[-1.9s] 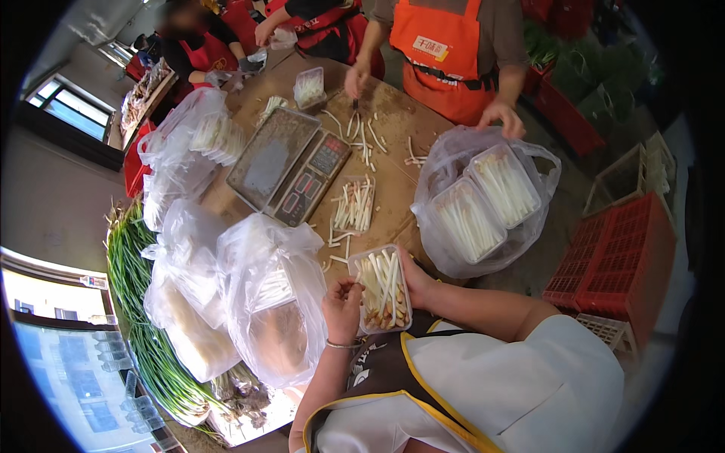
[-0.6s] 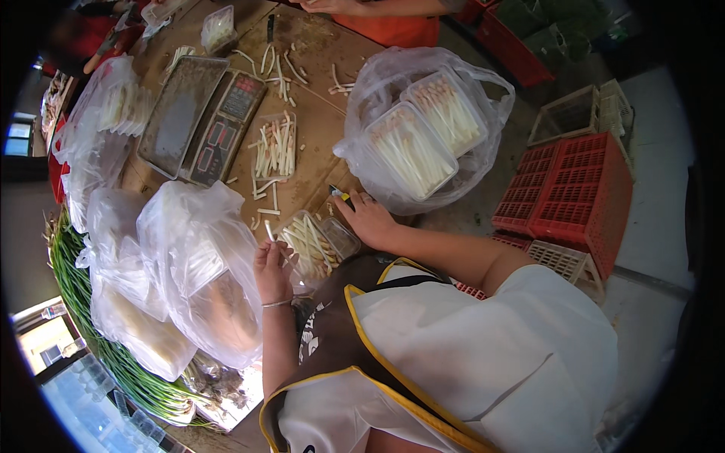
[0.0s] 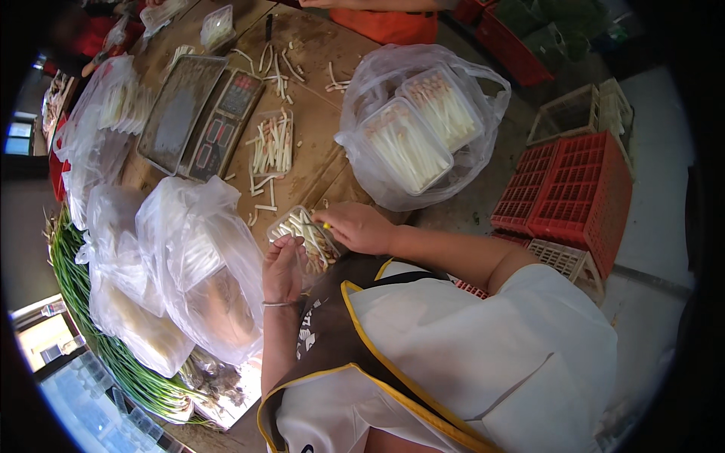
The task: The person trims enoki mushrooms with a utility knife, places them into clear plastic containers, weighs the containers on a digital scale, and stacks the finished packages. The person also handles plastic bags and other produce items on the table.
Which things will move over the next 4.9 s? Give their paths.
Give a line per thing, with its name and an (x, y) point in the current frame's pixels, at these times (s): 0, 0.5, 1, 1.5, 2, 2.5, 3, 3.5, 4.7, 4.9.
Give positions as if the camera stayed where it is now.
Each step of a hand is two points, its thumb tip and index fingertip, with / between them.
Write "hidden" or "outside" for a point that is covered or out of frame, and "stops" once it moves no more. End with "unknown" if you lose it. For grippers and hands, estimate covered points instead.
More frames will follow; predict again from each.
clear plastic container of mushrooms: (306, 238) (306, 238) (306, 238) (303, 237) (300, 239) (299, 239) (297, 242) (293, 246) (298, 242) (300, 243)
black and yellow utility knife: (333, 228) (326, 226) (331, 192) (341, 206) (341, 206) (341, 206) (341, 206) (341, 206) (341, 206) (325, 197)
short white mushroom stalk: (280, 239) (287, 225) hidden hidden hidden hidden hidden hidden hidden hidden
left hand: (290, 241)/(289, 237) (292, 229)/(291, 226) (275, 241)/(267, 234) (302, 240)/(276, 232) (293, 246)/(274, 232) (292, 245)/(275, 229) (291, 247)/(266, 235) (289, 250)/(265, 234) (292, 246)/(284, 241) (292, 246)/(286, 243)
right hand: (332, 230)/(319, 216) (324, 229)/(314, 215) (339, 212)/(333, 179) (324, 234)/(324, 223) (321, 244)/(324, 234) (316, 240)/(298, 228) (310, 237)/(297, 226) (301, 238)/(292, 231) (316, 233)/(307, 218) (331, 215)/(323, 197)

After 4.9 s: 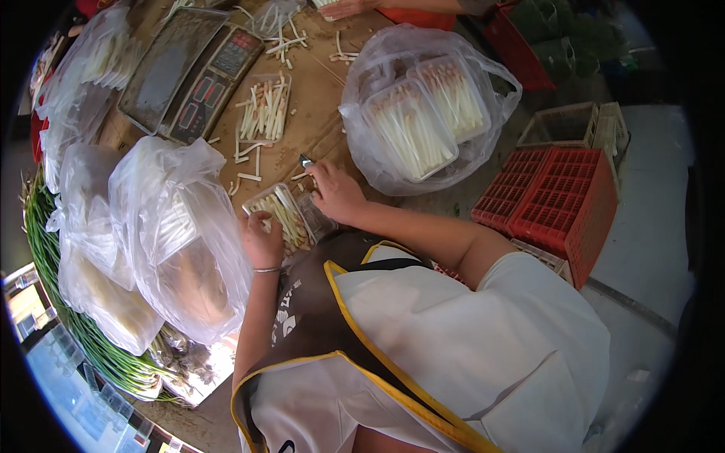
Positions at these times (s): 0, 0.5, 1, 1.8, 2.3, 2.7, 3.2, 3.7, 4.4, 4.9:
black and yellow utility knife: (314, 171) (322, 191) (319, 206) (329, 176) (320, 185) stops
left hand: (273, 220)/(266, 216) (282, 217)/(274, 211) (283, 215)/(277, 211) (279, 216)/(273, 211) (282, 222)/(253, 204) (272, 223)/(251, 207) (269, 224)/(256, 208) (270, 226)/(256, 208) (272, 224)/(252, 207) (282, 223)/(248, 204)
right hand: (317, 192)/(311, 172) (328, 194)/(323, 176) (319, 208)/(309, 198) (323, 185)/(323, 163) (304, 206)/(297, 174) (297, 215)/(286, 182) (279, 203)/(274, 197) (275, 199)/(275, 194) (274, 194)/(275, 189) (307, 181)/(306, 156)

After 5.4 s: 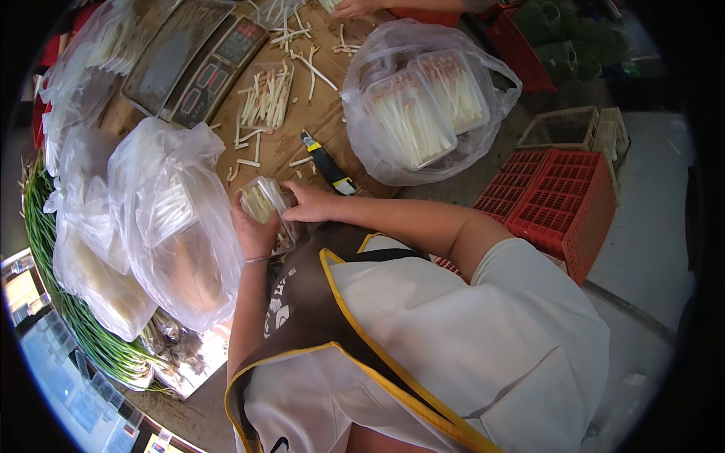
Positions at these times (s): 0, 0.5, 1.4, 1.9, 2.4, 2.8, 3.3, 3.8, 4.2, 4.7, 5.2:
clear plastic container of mushrooms: (268, 210) (271, 209) (274, 210) (278, 206) (279, 203) (278, 204) (279, 205) (278, 209) (277, 207) (276, 207) (291, 194)
black and yellow utility knife: (327, 165) (327, 165) (327, 165) (332, 172) (326, 203) (329, 177) (323, 158) (365, 202) stops
left hand: (273, 211)/(240, 191) (266, 215)/(249, 196) (270, 210)/(266, 207) (277, 198)/(273, 197) (279, 199)/(244, 187) (281, 200)/(247, 187) (279, 198)/(274, 196) (279, 203)/(266, 191) (263, 221)/(251, 196) (260, 218)/(251, 201) (259, 219)/(259, 194)
right hand: (286, 214)/(284, 181) (285, 214)/(279, 182) (297, 198)/(295, 170) (329, 176)/(322, 154) (324, 195)/(318, 188) (326, 182)/(327, 172) (313, 180)/(305, 158) (284, 180)/(285, 178) (300, 186)/(299, 185) (289, 199)/(284, 173) (293, 166)/(284, 166)

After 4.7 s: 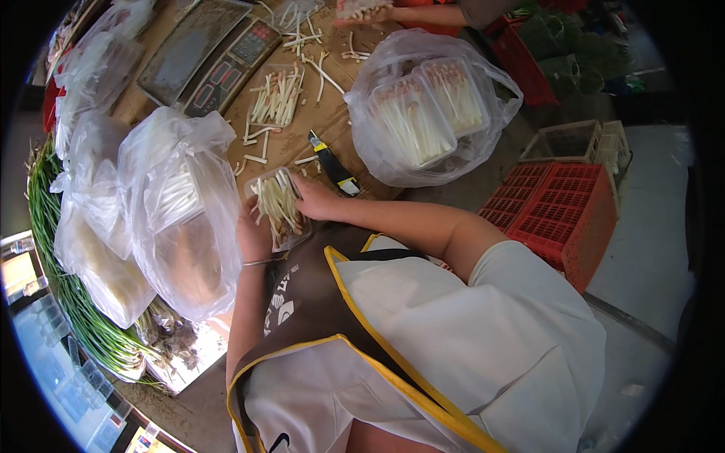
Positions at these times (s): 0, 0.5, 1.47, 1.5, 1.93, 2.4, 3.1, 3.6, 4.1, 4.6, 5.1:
clear plastic container of mushrooms: (279, 205) (296, 199) (364, 245) (364, 243) (335, 237) (320, 246) (296, 251) (253, 274) (245, 274) (281, 205) (289, 200)
left hand: (263, 215)/(254, 198) (262, 211)/(264, 186) (324, 251)/(308, 202) (320, 247)/(302, 201) (295, 213)/(268, 192) (285, 209)/(263, 188) (302, 221)/(256, 186) (269, 220)/(225, 181) (262, 220)/(226, 180) (279, 194)/(253, 176) (289, 194)/(264, 175)
right hand: (292, 198)/(288, 173) (297, 164)/(289, 164) (289, 178)/(283, 203) (292, 174)/(282, 202) (319, 210)/(278, 194) (335, 173)/(284, 180) (304, 208)/(283, 182) (304, 215)/(276, 188) (301, 212)/(271, 182) (297, 187)/(284, 172) (306, 184)/(301, 179)

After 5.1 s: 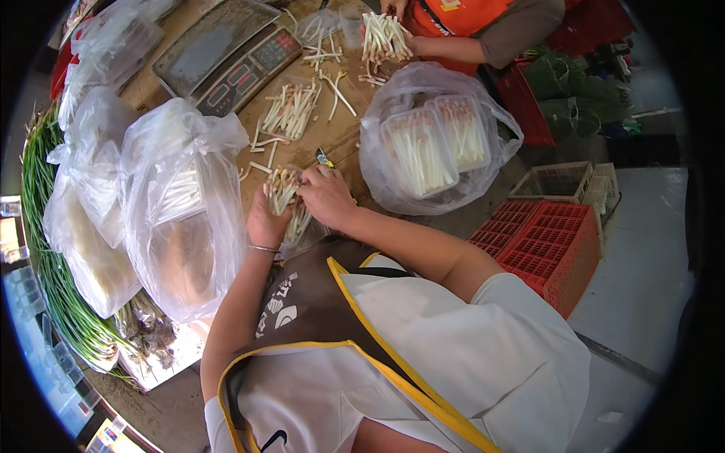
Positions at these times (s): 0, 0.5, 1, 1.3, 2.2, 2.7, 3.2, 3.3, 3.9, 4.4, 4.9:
white mushroom stalk: hidden hidden (304, 210) (300, 190) (304, 196) (297, 204) (270, 188) (271, 186) (286, 196) (287, 176) (305, 193)
left hand: (290, 206)/(267, 183) (291, 206)/(268, 185) (293, 216)/(275, 186) (293, 218)/(285, 193) (298, 206)/(294, 196) (291, 210)/(284, 208) (256, 172)/(258, 173) (257, 174)/(257, 174) (271, 200)/(267, 194) (257, 172)/(254, 159) (266, 179)/(269, 179)
right hand: (308, 199)/(304, 193) (305, 198)/(302, 195) (316, 195)/(315, 188) (319, 184)/(320, 180) (307, 199)/(307, 194) (307, 207)/(306, 204) (278, 196)/(274, 189) (277, 201)/(274, 193) (296, 198)/(299, 191) (290, 173)/(282, 183) (300, 178)/(283, 187)

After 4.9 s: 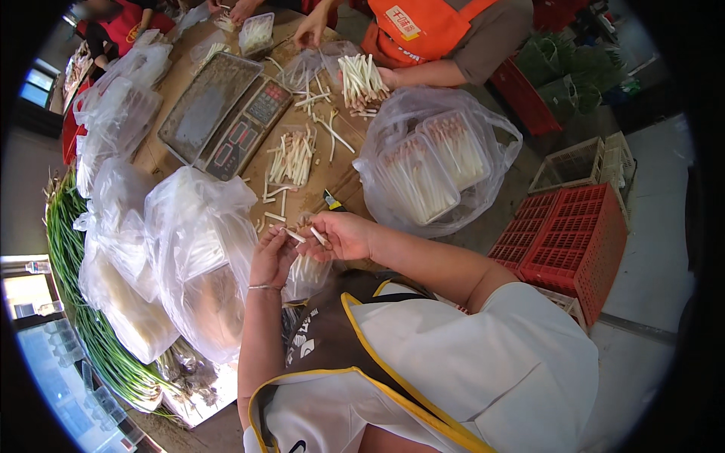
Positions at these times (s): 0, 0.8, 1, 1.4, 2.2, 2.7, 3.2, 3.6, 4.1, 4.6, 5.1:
long white mushroom with tan cap: hidden hidden hidden hidden hidden hidden (263, 192) (283, 205) (286, 214) hidden hidden
left hand: (280, 228)/(284, 227) (269, 221)/(267, 210) (272, 207)/(272, 197) (276, 205)/(271, 196) (272, 215)/(273, 214) (265, 200)/(257, 196) (264, 196)/(267, 201) (278, 209)/(290, 205) (278, 217)/(288, 215) (265, 194)/(259, 188) (273, 184)/(268, 180)
right hand: (311, 223)/(297, 234) (331, 222)/(327, 219) (324, 228)/(319, 226) (320, 212)/(316, 211) (329, 227)/(327, 227) (322, 245)/(318, 245) (327, 250)/(323, 248) (328, 249)/(324, 245) (319, 221)/(315, 220) (330, 236)/(326, 234) (332, 238)/(328, 222)

